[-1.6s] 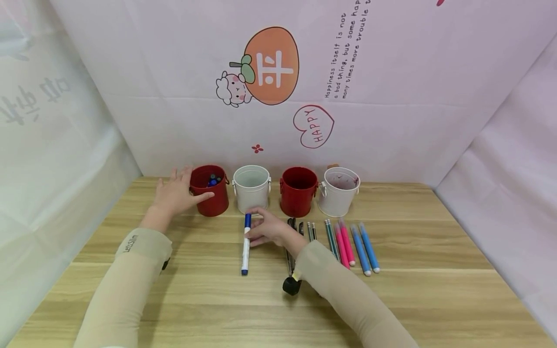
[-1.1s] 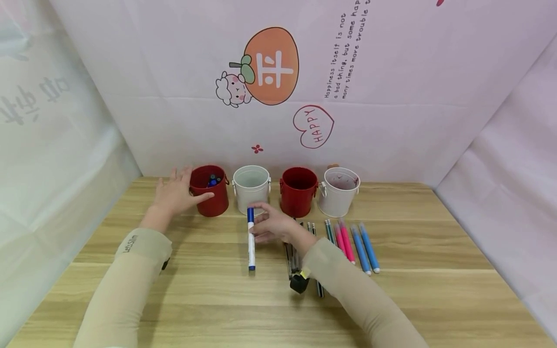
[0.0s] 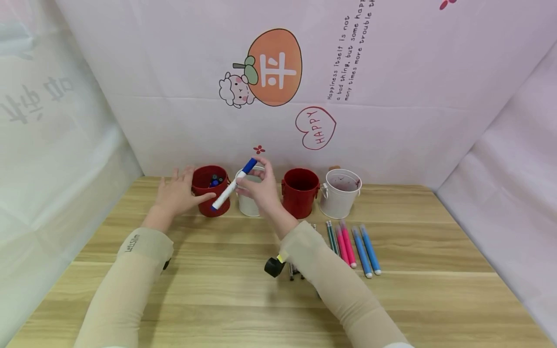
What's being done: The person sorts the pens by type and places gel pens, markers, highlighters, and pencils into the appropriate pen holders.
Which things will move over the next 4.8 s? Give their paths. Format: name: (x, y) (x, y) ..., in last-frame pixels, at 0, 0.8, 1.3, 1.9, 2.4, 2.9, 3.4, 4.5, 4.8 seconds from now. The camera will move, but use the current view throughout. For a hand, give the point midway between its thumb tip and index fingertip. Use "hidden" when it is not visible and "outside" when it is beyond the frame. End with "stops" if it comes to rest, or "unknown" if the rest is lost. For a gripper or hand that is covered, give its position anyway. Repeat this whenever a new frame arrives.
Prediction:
white marker with blue cap: (234, 185) (228, 172) (217, 180) (206, 180) stops
right hand: (250, 167) (248, 162) (231, 170) (225, 182) (232, 185) (246, 185) (266, 186) (288, 214) (289, 220)

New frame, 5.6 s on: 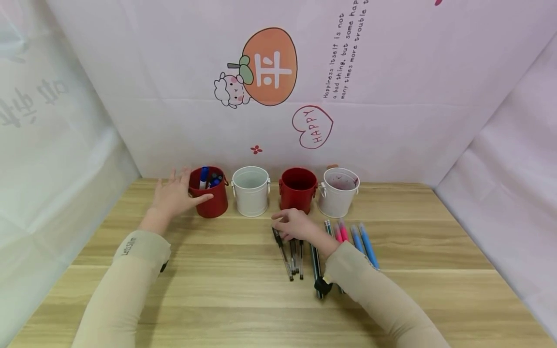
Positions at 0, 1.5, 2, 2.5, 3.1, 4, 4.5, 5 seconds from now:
black-capped clear gel pen: (283, 253) (279, 253) (280, 244) (277, 226) (277, 177) (265, 175) (245, 182) (245, 182)
right hand: (278, 222) (272, 237) (275, 225) (275, 205) (291, 159) (282, 161) (278, 168) (276, 175)

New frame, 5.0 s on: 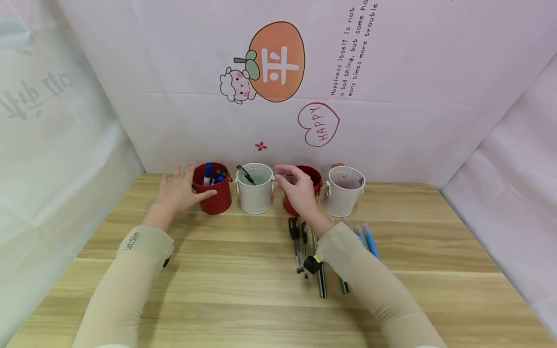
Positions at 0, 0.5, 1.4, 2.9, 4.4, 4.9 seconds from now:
right hand: (281, 172) (283, 183) (292, 211) (284, 218) (281, 232) (282, 227)

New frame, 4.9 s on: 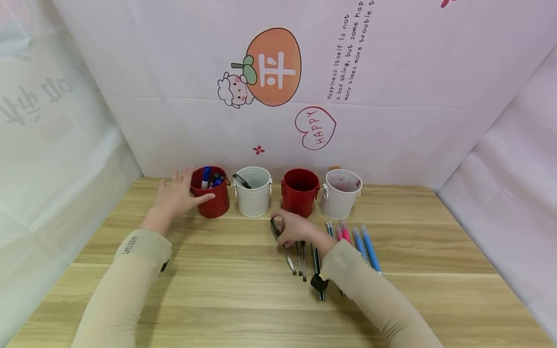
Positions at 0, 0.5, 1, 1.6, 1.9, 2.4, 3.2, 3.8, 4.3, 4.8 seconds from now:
black-capped clear gel pen: (284, 247) (284, 239) (284, 218) (283, 173) (285, 165) (271, 175) (247, 181) stops
right hand: (280, 230) (279, 221) (281, 199) (296, 158) (300, 153) (286, 160) (276, 174) (275, 182) (283, 193) (292, 208)

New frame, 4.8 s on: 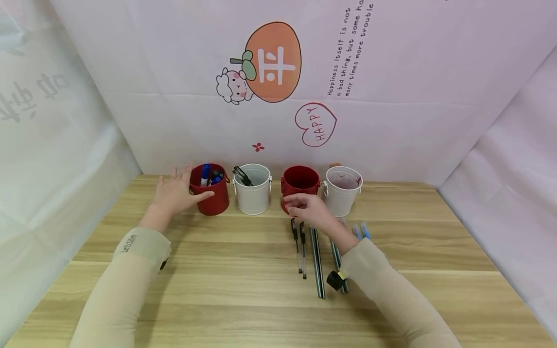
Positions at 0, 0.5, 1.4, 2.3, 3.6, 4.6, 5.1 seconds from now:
black-capped clear gel pen: (297, 246) (297, 246) (292, 246) (292, 246) (290, 243) (280, 226) (274, 196)
right hand: (292, 206) (297, 212) (290, 219) (288, 228) (286, 224) (278, 204) (283, 175)

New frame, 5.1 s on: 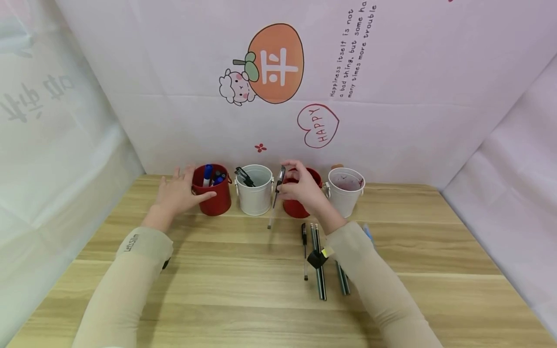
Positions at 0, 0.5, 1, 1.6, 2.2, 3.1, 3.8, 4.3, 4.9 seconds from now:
black-capped clear gel pen: (276, 197) (282, 171) (283, 166) (264, 181) stops
right hand: (285, 176) (300, 157) (301, 153) (287, 161) (286, 167) (300, 191) (310, 212) (310, 221) (298, 225)

